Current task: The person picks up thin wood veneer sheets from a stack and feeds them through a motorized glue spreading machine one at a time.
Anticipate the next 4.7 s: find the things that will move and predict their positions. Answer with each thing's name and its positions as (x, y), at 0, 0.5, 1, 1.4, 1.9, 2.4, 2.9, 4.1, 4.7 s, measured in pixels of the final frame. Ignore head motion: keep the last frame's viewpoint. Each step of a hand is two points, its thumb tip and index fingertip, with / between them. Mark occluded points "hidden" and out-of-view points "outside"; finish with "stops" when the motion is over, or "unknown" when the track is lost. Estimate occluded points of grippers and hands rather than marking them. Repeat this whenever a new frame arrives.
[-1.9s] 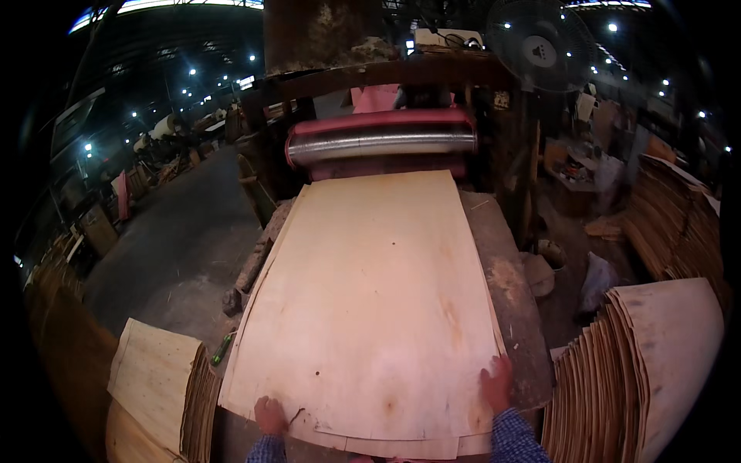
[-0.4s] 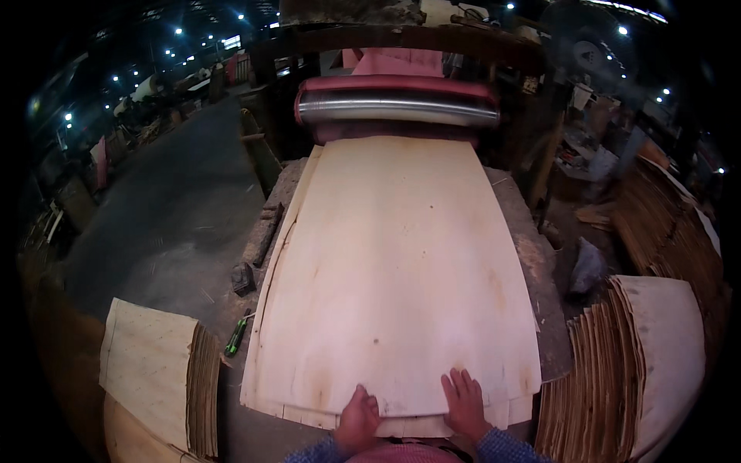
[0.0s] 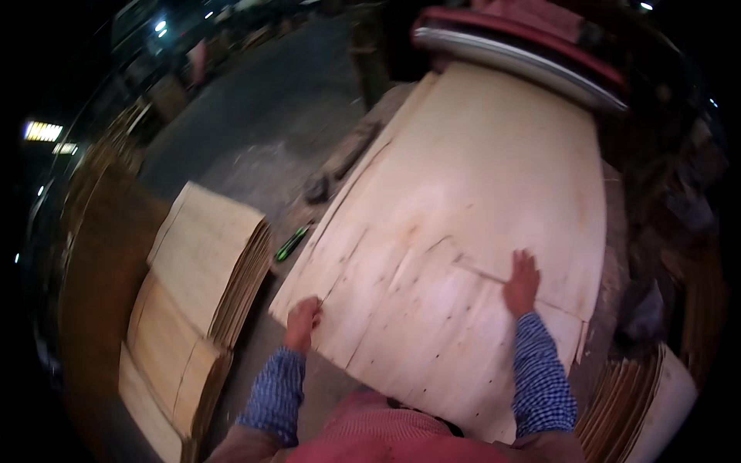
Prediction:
smooth pale veneer sheet: (498, 168) (464, 139) (464, 139) (464, 139) hidden hidden hidden hidden hidden
narrow split veneer strip: (353, 255) (367, 237) (359, 241) (358, 213) (381, 236) (438, 153) (445, 118) (445, 118) hidden
wavy pale veneer sheet: (463, 330) (463, 330) (463, 330) (463, 330) (463, 330) (463, 330) (463, 330) (482, 307) (508, 178)
left hand: (312, 301)/(319, 301) (298, 295)/(290, 294) (283, 318)/(290, 326) (301, 286)/(307, 299) (293, 359)/(296, 366) (367, 231)/(371, 243) (352, 290)/(355, 291) (354, 353)/(367, 346) (310, 329)/(313, 332)
right hand: (513, 282)/(517, 253) (495, 325)/(509, 306) (421, 414)/(444, 392) (425, 408)/(437, 385) (420, 409)/(431, 391) (432, 406)/(448, 384) (461, 427)/(456, 430) (451, 435)/(463, 410) (521, 275)/(522, 247)

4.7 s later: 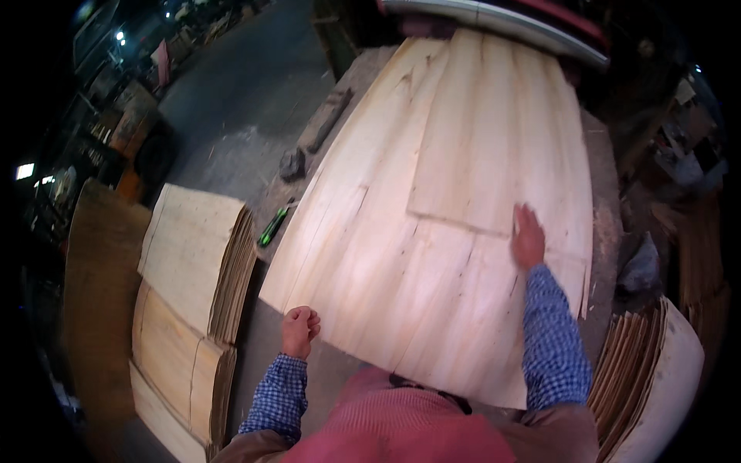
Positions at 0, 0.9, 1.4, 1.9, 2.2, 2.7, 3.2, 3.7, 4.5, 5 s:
wavy pale veneer sheet: (504, 133) (517, 81) (517, 81) hidden hidden hidden hidden hidden hidden hidden
split veneer sheet with a row of knots: (388, 243) (398, 263) (430, 249) (477, 157) (468, 141) (505, 55) (505, 55) (505, 55) hidden hidden
smooth whitish veneer sheet: hidden hidden hidden (413, 326) (413, 326) (428, 249) (455, 230) (465, 213) (480, 138) (486, 110)
ridged tan veneer sheet: hidden hidden hidden hidden hidden hidden hidden hidden (423, 275) (445, 239)
left hand: (308, 308)/(312, 311) (310, 306)/(326, 308) (313, 347)/(327, 345) (331, 296)/(342, 302) (321, 332)/(326, 336) (318, 326)/(331, 324) (327, 327)/(337, 312) (343, 332)/(353, 322) (338, 325)/(345, 324) (333, 315)/(341, 317)
right hand: (520, 234)/(519, 206) (434, 382)/(457, 356) (445, 403)/(455, 374) (486, 308)/(490, 277) (504, 240)/(504, 211) (449, 352)/(466, 328) (464, 389)/(474, 362) (473, 396)/(481, 368) (527, 220)/(529, 196) (471, 349)/(490, 327)

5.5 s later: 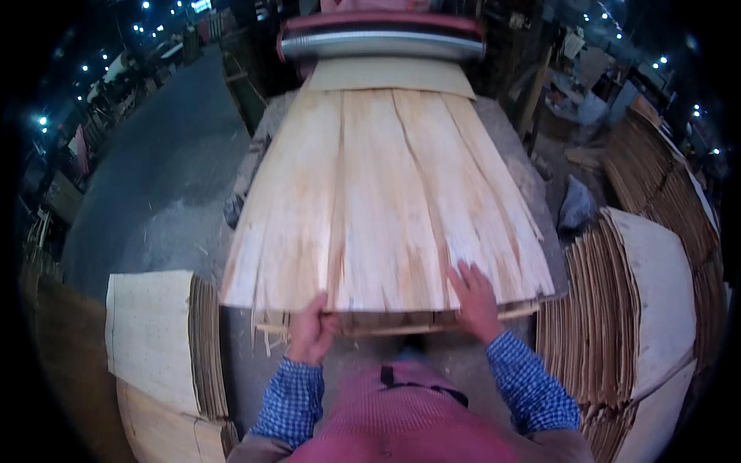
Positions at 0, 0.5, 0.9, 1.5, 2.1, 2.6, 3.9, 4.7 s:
ridged tan veneer sheet: (386, 191) (388, 175) (385, 146) (391, 68) (391, 68) (391, 68) hidden hidden
veneer sheet with slotted edge: (388, 319) (388, 319) (388, 319) (388, 319) (387, 200) (390, 194) (382, 125) (382, 125)
orange-streaked veneer sheet: hidden hidden (382, 324) (382, 324) (382, 324) (382, 324) (382, 324) (396, 190)
left hand: (319, 291)/(327, 294) (313, 326)/(319, 316) (319, 343)/(326, 342) (320, 337)/(329, 334) (327, 293)/(334, 292) (327, 345)/(333, 343) (326, 343)/(331, 341) (332, 332)/(335, 336)
right hand: (462, 303)/(453, 270) (448, 332)/(440, 299) (433, 265)/(426, 231) (424, 228)/(428, 210) (447, 314)/(449, 286) (466, 345)/(461, 316) (437, 295)/(440, 274) (452, 331)/(448, 304)

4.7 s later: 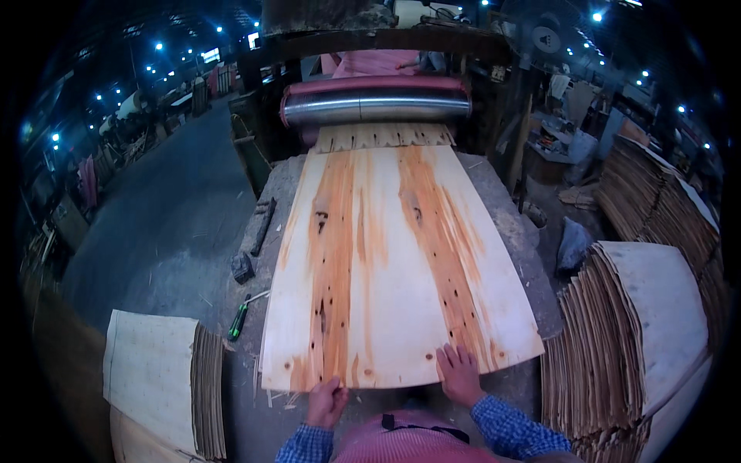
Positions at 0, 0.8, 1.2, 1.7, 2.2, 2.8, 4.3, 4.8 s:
orange-streaked veneer sheet: (388, 255) (387, 205) (380, 193) (372, 143) (372, 143) hidden hidden hidden
veneer sheet with V-shaped knots: hidden (388, 347) (388, 347) (381, 270) (387, 260) (391, 228) (376, 130) (376, 130)
pinkish knotted veneer sheet: hidden hidden hidden hidden hidden (389, 365) (381, 259) (385, 255)
left hand: (333, 381)/(336, 384) (326, 390)/(336, 388) (328, 395)/(334, 395) (333, 366)/(342, 365) (333, 384)/(339, 383) (323, 377)/(339, 378) (345, 369)/(353, 366) (344, 396)/(356, 398)
right hand: (447, 378)/(442, 353) (435, 301)/(428, 280) (419, 263)/(418, 249) (430, 389)/(436, 365) (452, 388)/(447, 359) (451, 340)/(442, 315) (450, 374)/(442, 348) (453, 396)/(442, 371)

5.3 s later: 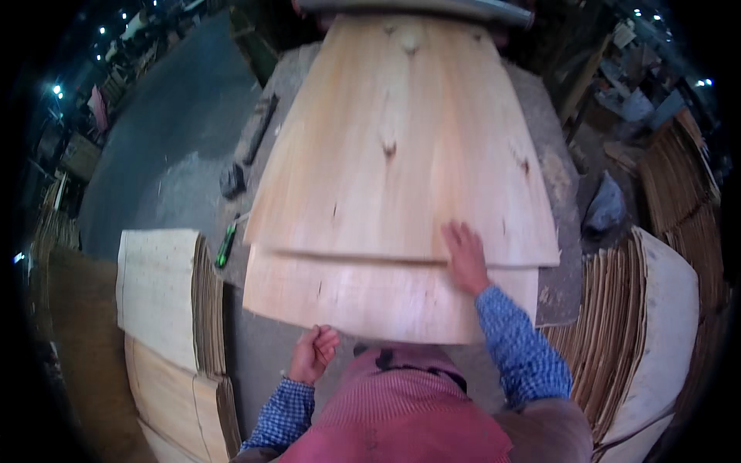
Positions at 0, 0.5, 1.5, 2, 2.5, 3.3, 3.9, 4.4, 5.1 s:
pinkish knotted veneer sheet: (399, 133) (404, 109) (404, 109) hidden hidden hidden hidden hidden hidden
pinkish knotted veneer sheet: (382, 299) (382, 299) (400, 172) (407, 167) (395, 183) (250, 86) stops
pale veneer sheets dotted with small knots: (159, 292) (159, 292) (159, 292) (159, 292) (159, 292) (159, 292) (139, 271) (119, 283) (118, 280)
left hand: (315, 327)/(328, 328) (321, 333)/(327, 332) (320, 311)/(333, 309) (323, 315)/(337, 320) (335, 315)/(348, 323) (240, 422)/(243, 421) (209, 399)/(214, 396) (152, 329)/(159, 325) (160, 337)/(167, 336)
right hand: (455, 257)/(447, 227) (439, 199)/(441, 180) (452, 337)/(455, 307) (433, 348)/(441, 316) (365, 301)/(359, 272) (206, 317)/(207, 307) (193, 292)/(200, 298) (173, 282)/(175, 288) (176, 293)/(181, 300)

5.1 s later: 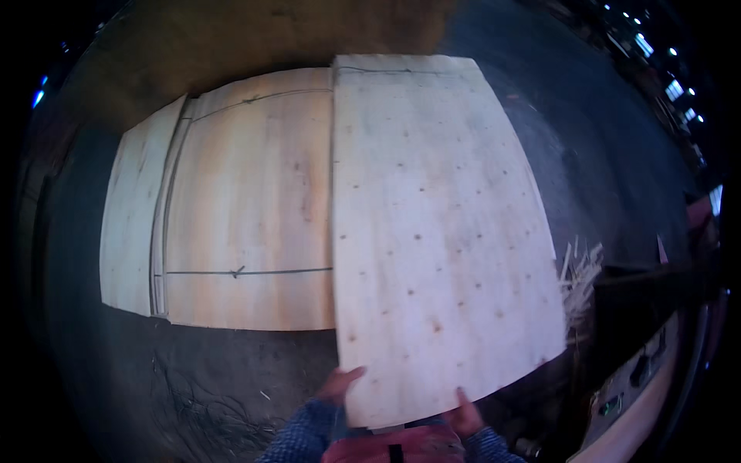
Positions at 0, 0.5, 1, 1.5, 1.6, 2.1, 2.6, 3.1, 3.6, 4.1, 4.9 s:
pale veneer sheets dotted with small knots: (440, 231) (471, 265) (531, 268) (600, 311) (620, 342) (593, 436) (561, 447) (509, 432) (512, 383) (521, 386) (460, 360)
left hand: (362, 370)/(366, 368) (335, 343)/(341, 345) (334, 350)/(331, 341) (386, 381)/(376, 363) (384, 407)/(373, 387) (360, 441)/(356, 420) (306, 427)/(327, 384) (355, 254)/(370, 239) (401, 197)/(404, 177) (337, 249)/(361, 255) (365, 285)/(366, 291)
right hand: (458, 391)/(443, 390) (529, 351)/(525, 347) (556, 306)/(551, 307) (577, 339)/(572, 330) (589, 358)/(583, 348) (580, 427)/(577, 417) outside outside (437, 455)/(441, 455) (437, 448)/(438, 443) (446, 454)/(455, 462)

